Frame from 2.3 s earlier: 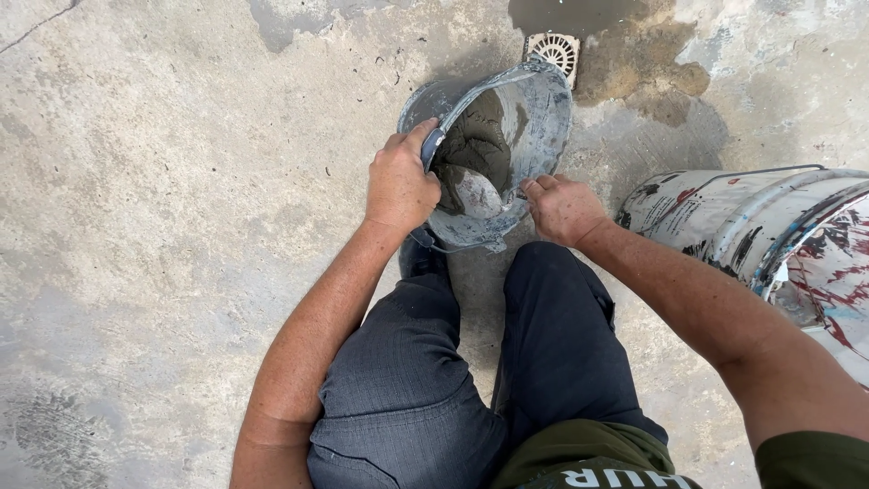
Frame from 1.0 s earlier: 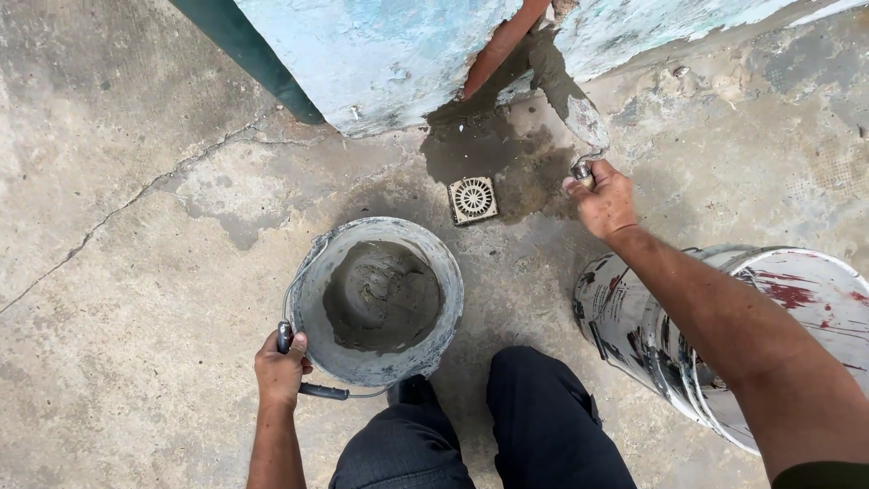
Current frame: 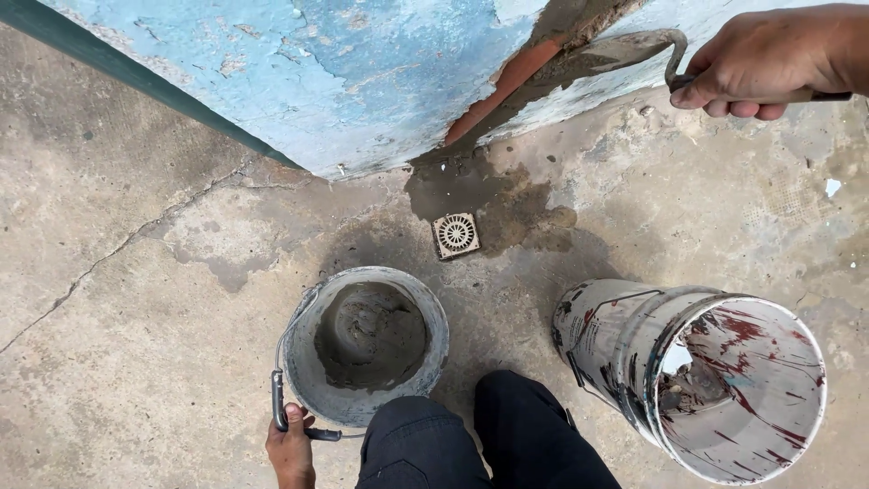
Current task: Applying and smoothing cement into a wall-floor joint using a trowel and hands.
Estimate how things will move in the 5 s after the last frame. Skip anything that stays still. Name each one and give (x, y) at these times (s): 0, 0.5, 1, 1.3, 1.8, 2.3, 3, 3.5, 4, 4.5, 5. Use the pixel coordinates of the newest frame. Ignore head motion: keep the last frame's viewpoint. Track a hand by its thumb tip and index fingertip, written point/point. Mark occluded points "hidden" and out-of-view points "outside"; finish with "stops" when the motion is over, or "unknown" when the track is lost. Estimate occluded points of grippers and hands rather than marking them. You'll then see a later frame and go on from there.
metal trowel: (645, 50) (710, 18) (627, 120) (615, 91) (651, 53) (711, 28) (583, 117) (616, 72) (711, 22) (617, 118) (575, 99)
right hand: (676, 101)/(696, 117) (744, 76)/(763, 85) (664, 164)/(687, 172) (649, 134)/(675, 133) (684, 110)/(704, 111) (748, 84)/(763, 84) (607, 170)/(630, 176) (643, 122)/(678, 137) (779, 75)/(782, 78) (652, 176)/(666, 187) (594, 149)/(634, 157)

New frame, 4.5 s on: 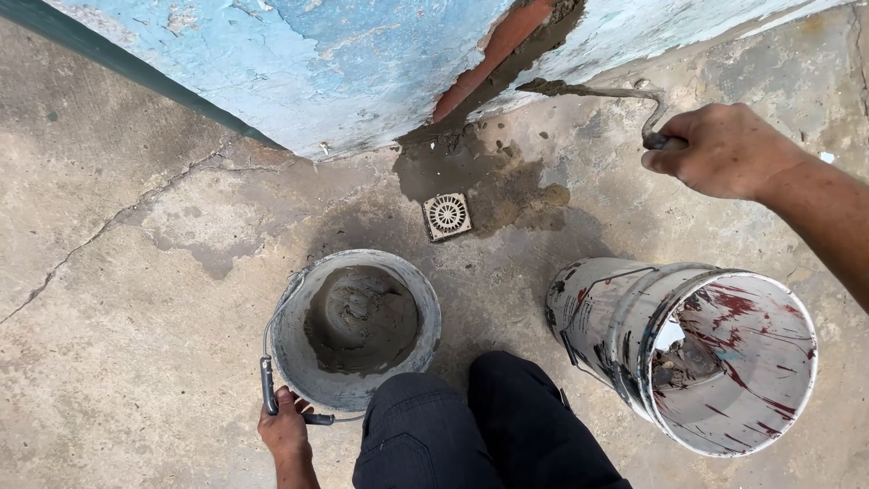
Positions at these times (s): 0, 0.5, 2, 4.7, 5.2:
metal trowel: (611, 92) (568, 73) (662, 67) (639, 74) (660, 44)
right hand: (647, 154)/(661, 165) (587, 127)/(628, 134) (694, 157)/(720, 152) (662, 142)/(680, 152) (670, 122)/(693, 135)

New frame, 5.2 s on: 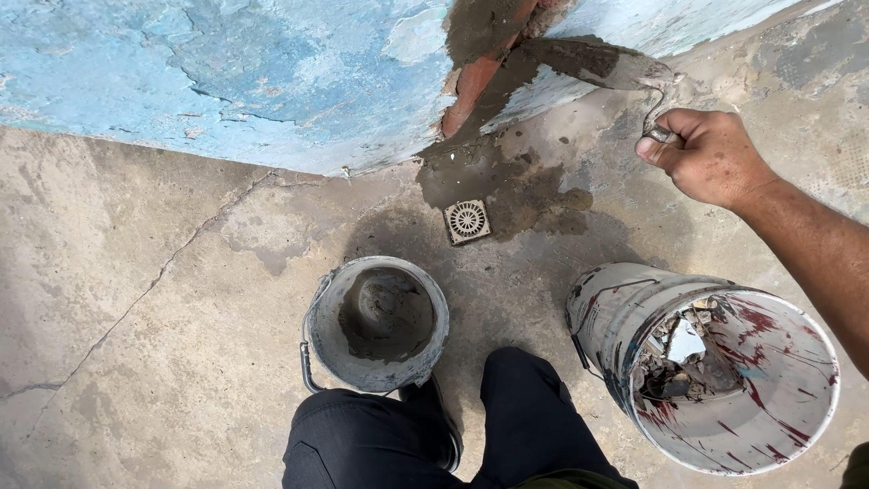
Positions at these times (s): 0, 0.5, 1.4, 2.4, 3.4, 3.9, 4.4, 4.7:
grey cement bucket: hidden (375, 320) (382, 304) (384, 319) stops
metal trowel: (627, 72) (642, 148) (483, 277) (468, 191) (498, 171) (501, 181) (502, 182) (491, 180)
right hand: (643, 146)/(666, 158) (651, 224)/(667, 230) (504, 327)/(502, 323) (471, 213)/(479, 223) (507, 198)/(516, 209) (504, 216)/(498, 219) (488, 205)/(484, 204) (470, 195)/(467, 195)

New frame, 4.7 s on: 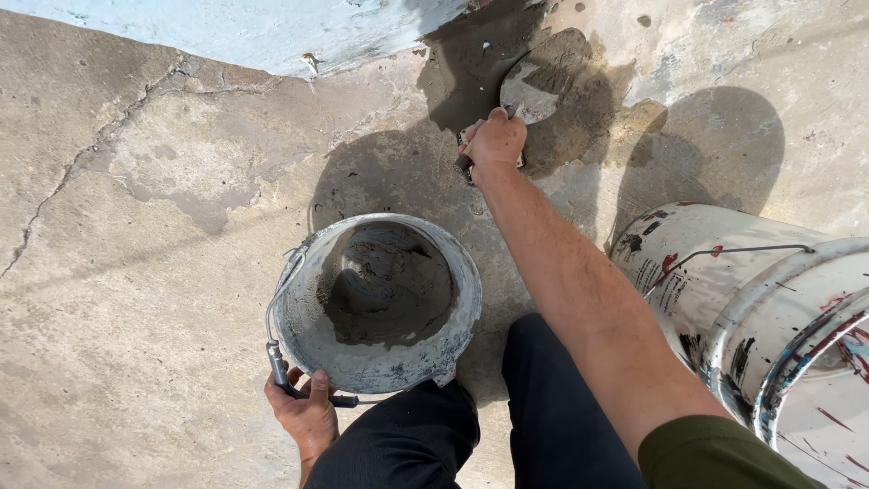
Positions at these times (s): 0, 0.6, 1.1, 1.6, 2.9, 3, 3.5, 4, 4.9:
grey cement bucket: (375, 303) (378, 307) (377, 303) (376, 298) (383, 278) (384, 278) (383, 282) (377, 296) (399, 310)
metal trowel: (532, 92) (501, 77) (489, 63) (539, 121) (430, 330) (432, 332) (509, 335) (508, 354) (460, 348)
left hand: (319, 371)/(284, 367) (320, 373)/(286, 368) (320, 372)/(287, 367) (318, 368)/(287, 366) (314, 343)/(284, 342) (315, 342)/(284, 341) (319, 343)/(288, 342) (317, 352)/(280, 353) (333, 354)/(294, 352)
right hand: (499, 117)/(494, 116) (461, 87)/(454, 77) (459, 74)/(450, 72) (539, 179)/(526, 182) (486, 384)/(496, 358) (485, 388)/(500, 368) (559, 357)/(569, 353) (584, 397)/(597, 395) (523, 381)/(537, 377)

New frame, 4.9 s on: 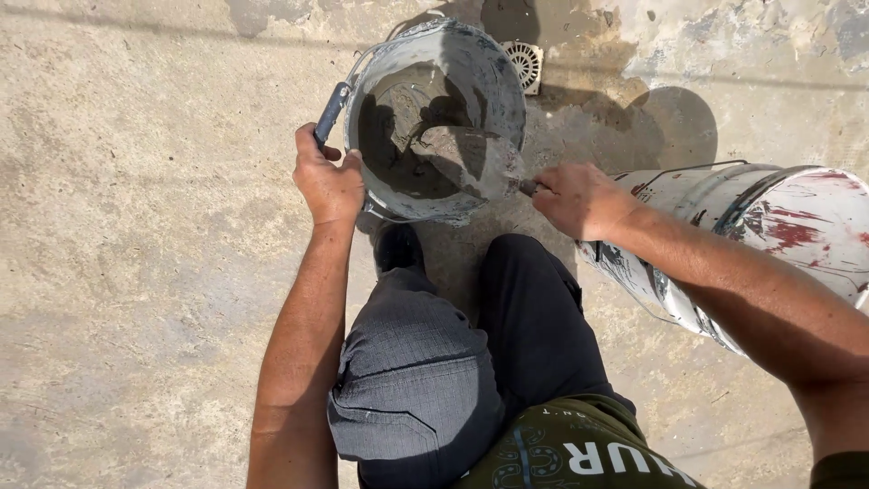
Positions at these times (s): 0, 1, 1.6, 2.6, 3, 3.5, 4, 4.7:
grey cement bucket: (434, 122) (409, 127) (409, 138) (410, 137) (409, 136) (384, 150) (364, 170) (357, 165)
metal trowel: (486, 160) (552, 64) (534, 22) (586, 26) (597, 44) (552, 10) (528, 2) (496, 10)
left hand: (352, 153)/(321, 128) (325, 148)/(282, 122) (328, 151)/(287, 125) (330, 150)/(289, 122) (329, 149)/(289, 123) (315, 192)/(272, 181) (298, 211)/(280, 225) (294, 230)/(299, 246)
right hand: (538, 191)/(542, 206) (562, 111)/(560, 121) (551, 48)/(547, 65) (599, 60)/(599, 77) (604, 85)/(584, 94) (555, 46)/(541, 56) (527, 39)/(516, 47) (498, 45)/(486, 51)

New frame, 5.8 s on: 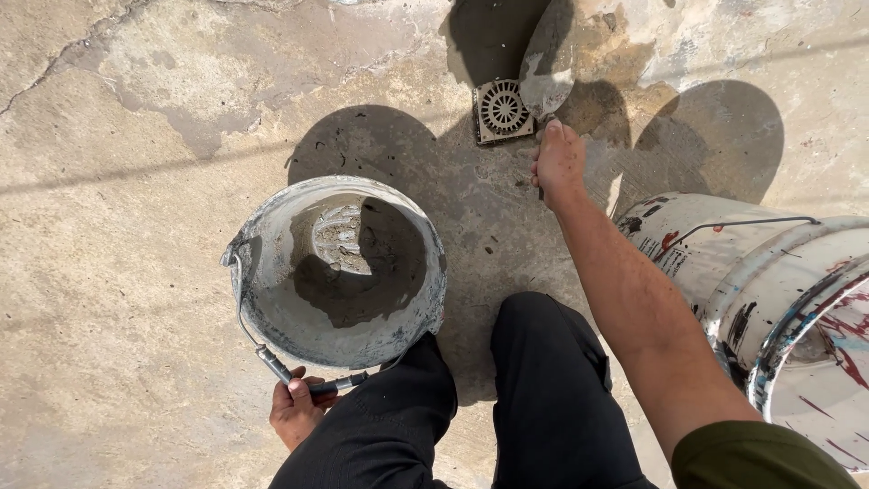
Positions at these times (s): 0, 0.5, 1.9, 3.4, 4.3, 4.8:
grey cement bucket: (338, 272) (338, 272) (341, 273) (341, 268) (416, 284) (417, 287)
metal trowel: (547, 77) (504, 92) (479, 65) (477, 188) (503, 300) (444, 262)
left hand: (290, 376)/(306, 371) (293, 377)/(306, 371) (294, 378)/(306, 370) (282, 365)/(301, 358) (364, 324)/(346, 307) (379, 318)/(359, 298)
right hand: (557, 124)/(540, 141) (516, 135)/(505, 149) (493, 100)/(478, 115) (494, 248)/(502, 264) (561, 341)/(565, 312) (504, 260)/(499, 252)

